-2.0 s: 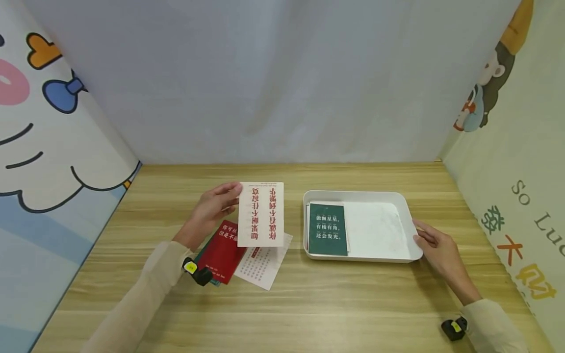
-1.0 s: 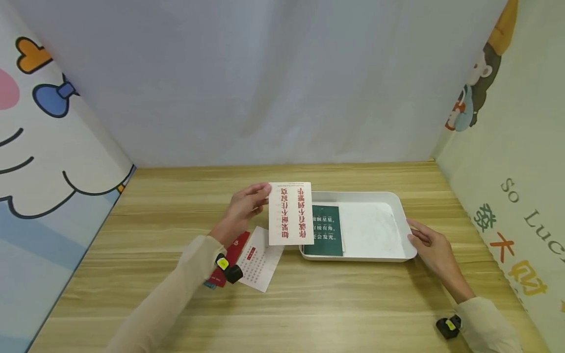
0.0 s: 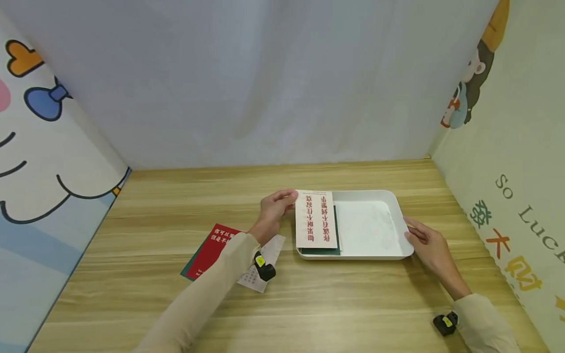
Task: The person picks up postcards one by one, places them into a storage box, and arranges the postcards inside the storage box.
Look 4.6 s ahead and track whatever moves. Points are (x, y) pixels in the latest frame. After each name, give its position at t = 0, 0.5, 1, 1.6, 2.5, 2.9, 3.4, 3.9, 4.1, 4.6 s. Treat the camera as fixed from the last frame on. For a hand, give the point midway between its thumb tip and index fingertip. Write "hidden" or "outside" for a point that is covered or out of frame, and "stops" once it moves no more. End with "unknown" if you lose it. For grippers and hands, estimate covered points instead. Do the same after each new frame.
red postcard with horizontal white text: (210, 251) (210, 251) (210, 251) (210, 251) (210, 251) (210, 251) (210, 251) (203, 269) (202, 267) (198, 263)
left hand: (293, 191) (297, 194) (289, 195) (260, 197) (214, 208) (200, 214) (202, 217) (216, 226) (216, 227) (209, 222)

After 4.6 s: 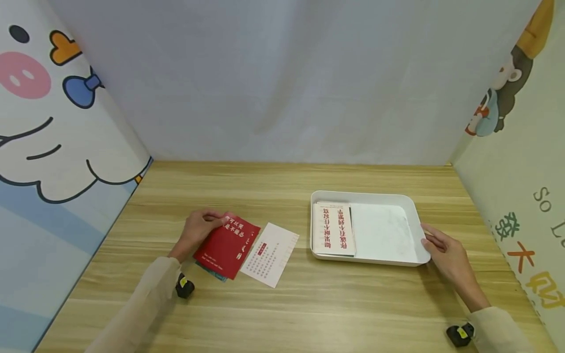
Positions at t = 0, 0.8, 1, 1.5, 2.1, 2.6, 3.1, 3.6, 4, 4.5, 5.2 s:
red postcard with horizontal white text: (226, 244) (227, 229) (230, 225) (242, 214) (264, 207) (281, 208) (303, 208) (317, 211) (324, 216) (330, 220) (333, 226)
left hand: (224, 215) (216, 204) (217, 200) (227, 192) (246, 186) (262, 186) (284, 185) (297, 190) (304, 194) (311, 197) (292, 195)

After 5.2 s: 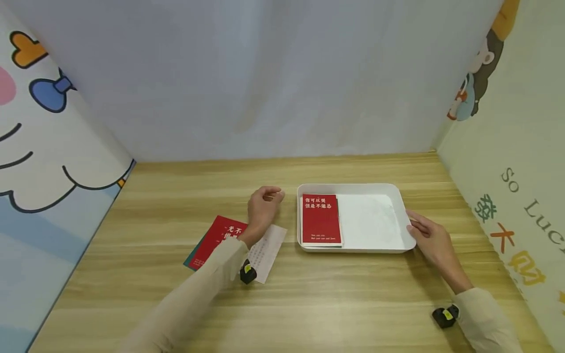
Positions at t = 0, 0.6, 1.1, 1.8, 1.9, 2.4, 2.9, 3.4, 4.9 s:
pale postcard with small red text: (264, 252) (264, 252) (264, 252) (254, 252) (254, 252) (255, 247) (252, 248) (252, 238) (297, 214)
left hand: (279, 191) (232, 191) (239, 212) (256, 234) (255, 235) (254, 222) (249, 219) (244, 211) (279, 192)

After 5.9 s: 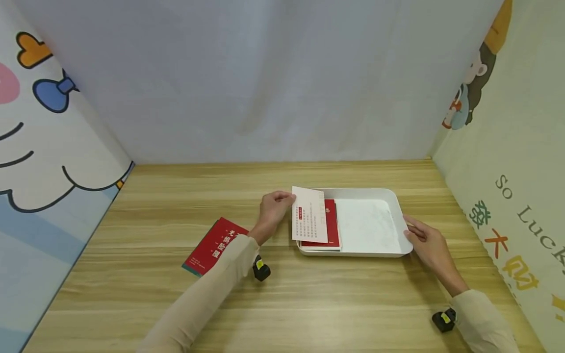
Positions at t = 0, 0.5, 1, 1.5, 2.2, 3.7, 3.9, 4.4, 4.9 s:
pale postcard with small red text: (309, 215) (315, 217) (318, 219) (320, 224) stops
left hand: (291, 195) (297, 197) (299, 198) (293, 197) (267, 197) (214, 226) (214, 231) (213, 240) (210, 227)

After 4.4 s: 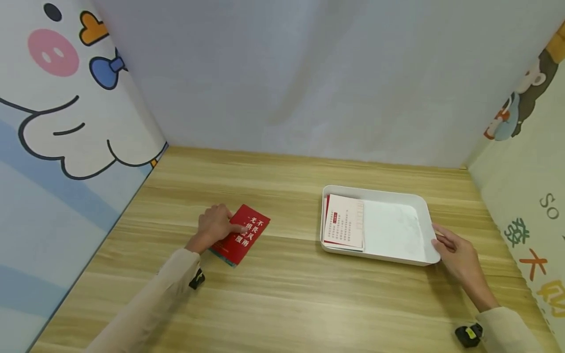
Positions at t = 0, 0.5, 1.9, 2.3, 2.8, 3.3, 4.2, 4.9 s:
red postcard with vertical white text: (240, 235) (242, 234) (269, 202) (278, 198) (299, 199) (314, 197) (333, 204) (341, 210)
left hand: (237, 226) (235, 214) (249, 188) (258, 185) (277, 187) (291, 184) (310, 189) (320, 193)

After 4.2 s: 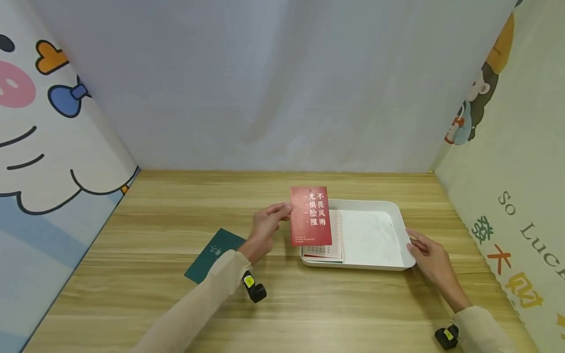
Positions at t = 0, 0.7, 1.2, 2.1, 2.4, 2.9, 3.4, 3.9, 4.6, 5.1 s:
red postcard with vertical white text: (311, 216) (319, 221) (321, 224) (324, 237) stops
teal postcard with pale lettering: (212, 255) (212, 255) (212, 255) (212, 255) (212, 255) (212, 255) (209, 270) (207, 271) (207, 275) (216, 274)
left hand: (288, 203) (298, 206) (303, 208) (266, 209) (246, 212) (222, 226) (222, 239) (222, 243) (219, 234) (225, 232)

